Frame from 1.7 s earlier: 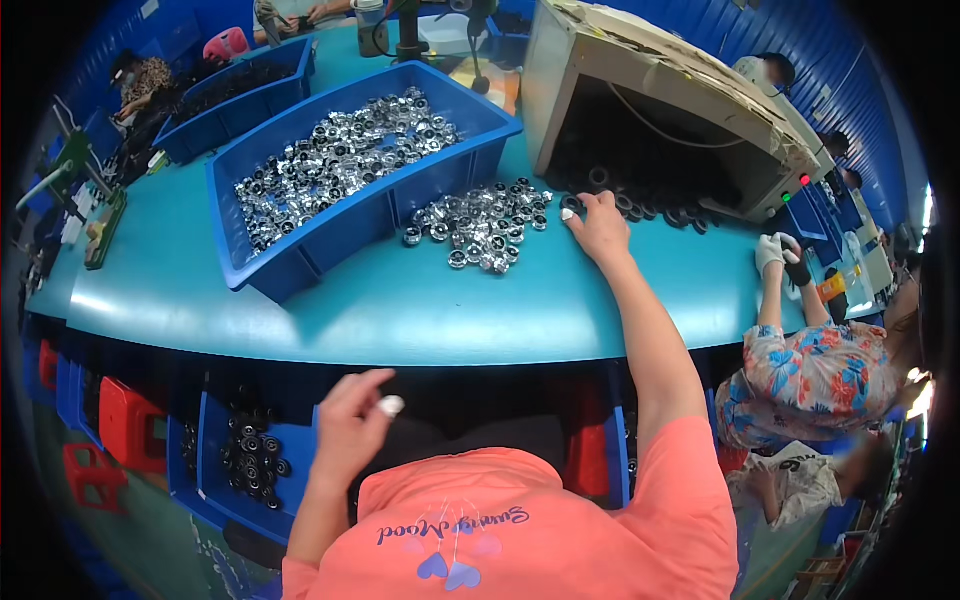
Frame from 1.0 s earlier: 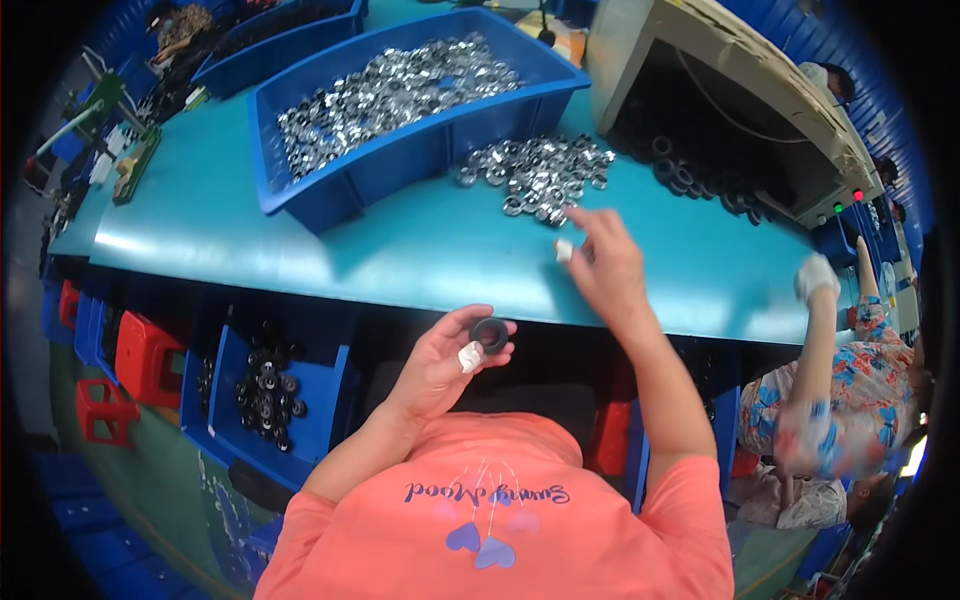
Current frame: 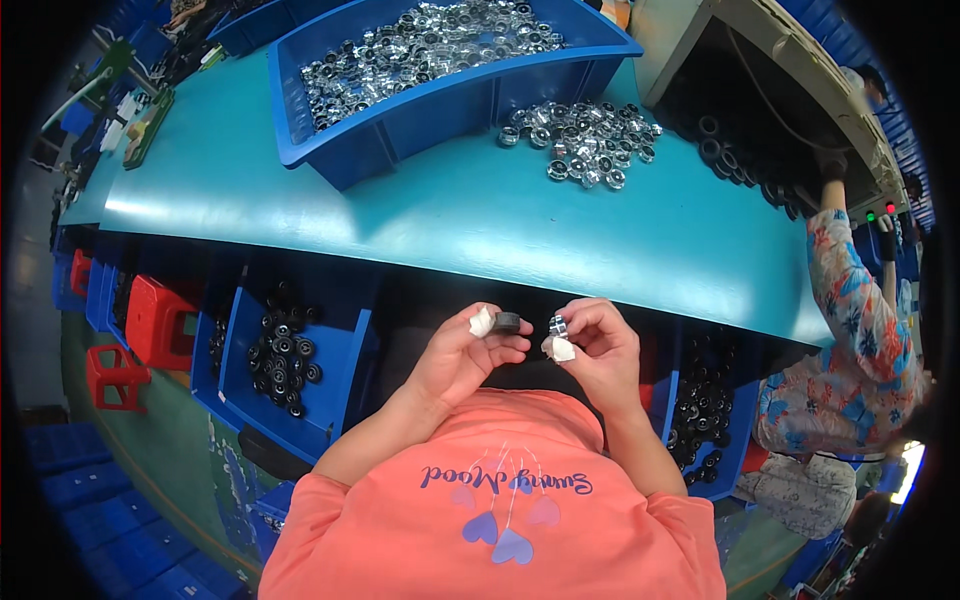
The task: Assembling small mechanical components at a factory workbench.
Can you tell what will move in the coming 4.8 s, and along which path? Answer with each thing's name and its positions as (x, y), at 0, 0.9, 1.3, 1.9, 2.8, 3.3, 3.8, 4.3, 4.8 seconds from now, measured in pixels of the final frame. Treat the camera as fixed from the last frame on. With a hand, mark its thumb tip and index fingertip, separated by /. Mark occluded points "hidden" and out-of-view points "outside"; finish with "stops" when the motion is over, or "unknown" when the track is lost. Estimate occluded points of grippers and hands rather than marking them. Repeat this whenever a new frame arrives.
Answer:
black rubber tire: (506, 322) (514, 329) (514, 328) (512, 328) (526, 338) (527, 349) (518, 330) stops
chrome wheel hub: (558, 325) (549, 333) (553, 332) (551, 333) (539, 342) (528, 349) (525, 341) (522, 333) (517, 334)
left hand: (480, 314)/(505, 313) (486, 310)/(513, 328) (488, 314)/(520, 304) (483, 316)/(514, 303) (527, 360)/(522, 322) (536, 373)/(525, 334) (524, 346)/(528, 319) (524, 338)/(534, 324) (521, 340)/(527, 319)
right hand: (549, 348)/(565, 331) (540, 351)/(550, 324) (544, 351)/(554, 324) (541, 354)/(552, 326) (534, 360)/(545, 336) (537, 367)/(540, 339) (529, 360)/(538, 335) (532, 348)/(537, 327) (532, 350)/(534, 329)

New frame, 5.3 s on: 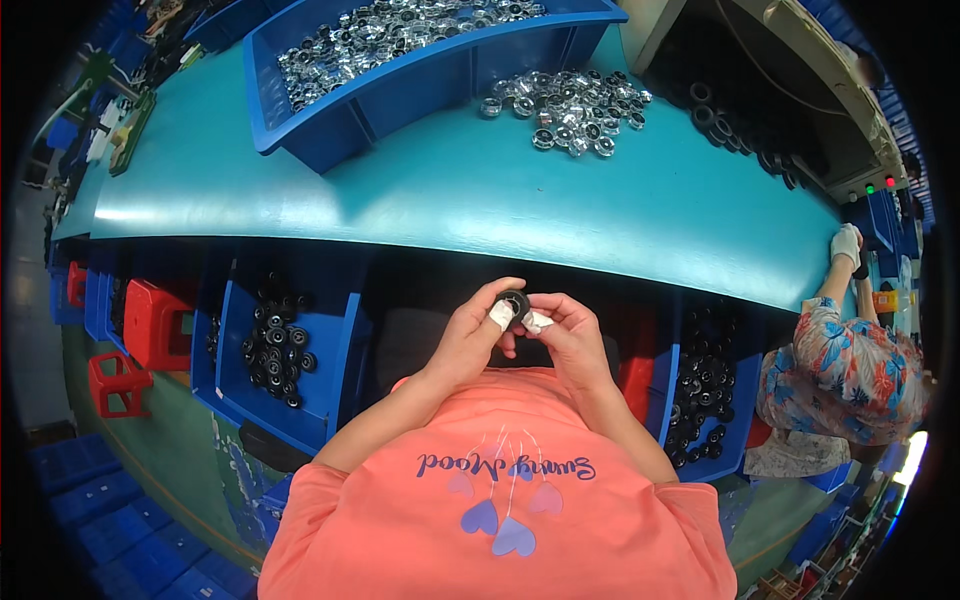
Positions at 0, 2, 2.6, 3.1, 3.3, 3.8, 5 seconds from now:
black rubber tire: (702, 115) (702, 115) (702, 115) (702, 115) (702, 115) (702, 115) (522, 303)
left hand: (509, 305)/(522, 291) (523, 338)/(510, 287) (482, 308)/(528, 316) (487, 308)/(523, 319) (487, 309)/(522, 319) (322, 323)/(316, 301) (539, 332)/(523, 285)
right hand: (528, 322)/(526, 305) (543, 311)/(526, 306) (509, 344)/(518, 295) (518, 336)/(519, 296) (518, 336)/(520, 296) (688, 208)/(693, 190) (638, 139)/(644, 115)

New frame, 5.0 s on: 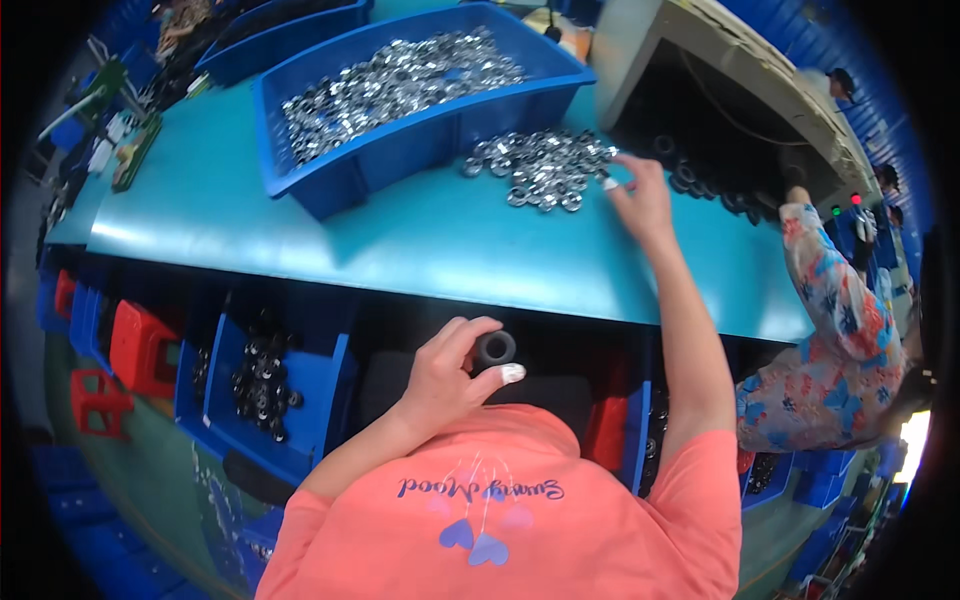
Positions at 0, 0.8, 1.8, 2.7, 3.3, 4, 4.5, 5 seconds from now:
chrome wheel hub: hidden (540, 342) (523, 356) (496, 355) (490, 354) stops
left hand: (509, 370)/(493, 328) (504, 369)/(486, 330) (458, 340)/(500, 338) (494, 358)/(506, 338) (489, 358)/(498, 338) (484, 348)/(495, 331) (487, 353)/(493, 328) (499, 372)/(498, 328)
right hand: (599, 193)/(604, 170) (540, 359)/(542, 330) (520, 374)/(523, 344) (505, 371)/(501, 342) (497, 365)/(499, 345) (502, 358)/(499, 340) (502, 354)/(497, 340) (509, 347)/(497, 341)

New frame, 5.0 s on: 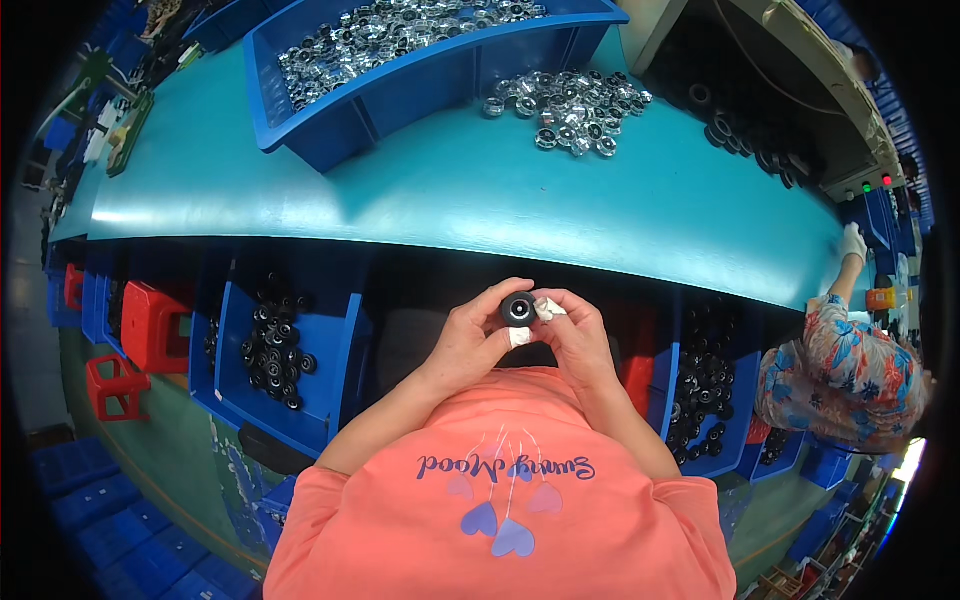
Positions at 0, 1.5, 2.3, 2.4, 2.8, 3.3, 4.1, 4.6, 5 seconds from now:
black rubber tire: hidden hidden (715, 120) (672, 145) (519, 295) (518, 308) (524, 315) (515, 316) (513, 316)
chrome wheel hub: (606, 145) (606, 145) (606, 145) (606, 145) (606, 145) (620, 158) (545, 326) (548, 323) (553, 318)
left hand: (529, 334)/(528, 284) (513, 335)/(502, 297) (424, 319)/(425, 284) (478, 324)/(481, 281) (516, 315)/(518, 270) (524, 342)/(515, 286) (527, 344)/(525, 295) (489, 324)/(523, 294) (485, 321)/(521, 291)
right hand: (541, 306)/(527, 299) (534, 314)/(526, 309) (698, 134)/(719, 116) (662, 173)/(681, 135) (562, 293)/(565, 248) (609, 170)/(619, 150) (540, 347)/(535, 315) (541, 346)/(543, 313) (548, 342)/(555, 306)

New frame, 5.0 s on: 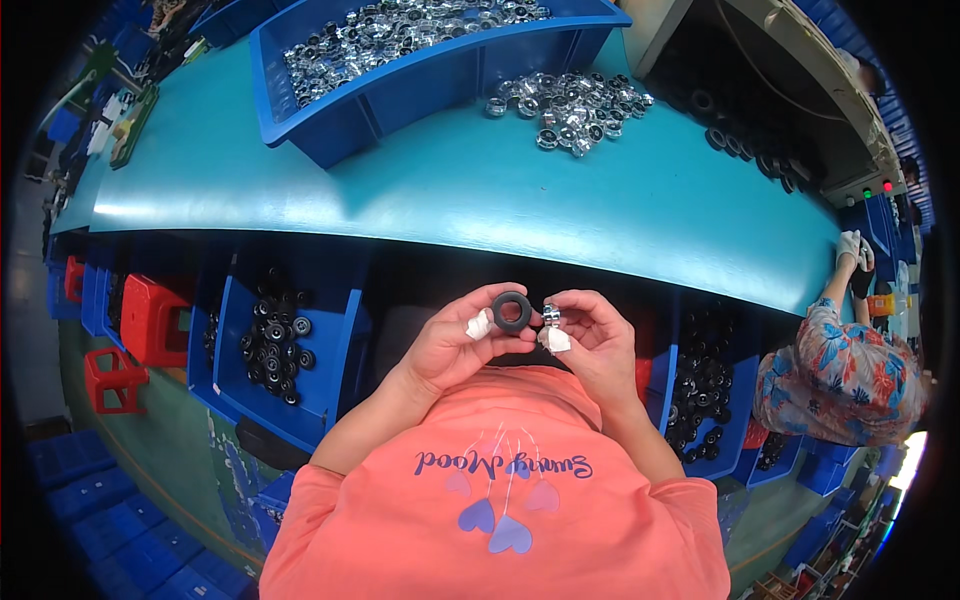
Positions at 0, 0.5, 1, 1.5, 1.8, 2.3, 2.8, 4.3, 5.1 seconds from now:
black rubber tire: (511, 312) (517, 315) (518, 312) (504, 313) (509, 310) (511, 305) (512, 304) (541, 314) (534, 305)
chrome wheel hub: (550, 315) (535, 321) (523, 318) (505, 315) (510, 313) (511, 309) (512, 305) (544, 316) (535, 305)
left hand: (483, 316)/(520, 288) (501, 331)/(521, 290) (518, 325)/(526, 295) (506, 313)/(513, 293) (511, 317)/(520, 297) (512, 314)/(523, 297) (517, 326)/(519, 279) (532, 338)/(546, 294) (528, 324)/(539, 282)
right hand: (545, 338)/(552, 303) (535, 338)/(544, 309) (530, 333)/(529, 310) (523, 334)/(520, 311) (525, 328)/(524, 308) (527, 329)/(525, 309) (530, 319)/(524, 293) (546, 322)/(542, 311) (553, 306)/(541, 306)

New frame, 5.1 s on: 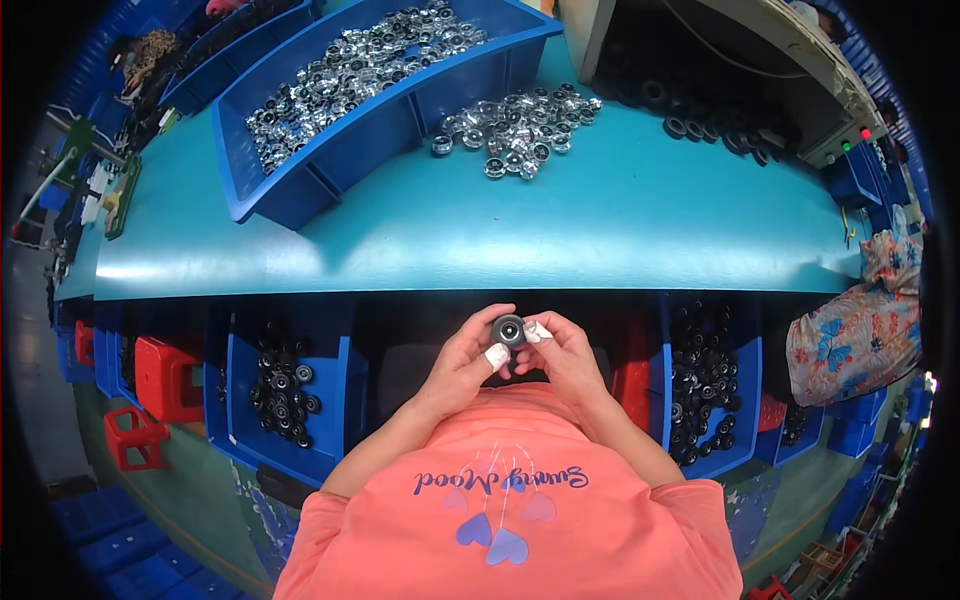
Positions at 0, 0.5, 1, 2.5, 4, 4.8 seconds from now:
black rubber tire: (509, 331) (502, 338) (292, 348) hidden hidden hidden
chrome wheel hub: (509, 331) (502, 338) (292, 348) hidden hidden hidden
black rubber tire: (675, 127) (675, 127) (676, 125) (462, 325) stops
left hand: (504, 351)/(510, 309) (492, 359)/(496, 318) (305, 366)/(287, 334) (439, 328)/(461, 284) (427, 311)/(463, 319) (440, 331)/(453, 320)
right hand: (529, 330)/(517, 331) (522, 337)/(511, 343) (670, 146)/(678, 131) (475, 349)/(468, 290) (507, 340)/(509, 311) (503, 346)/(502, 318)

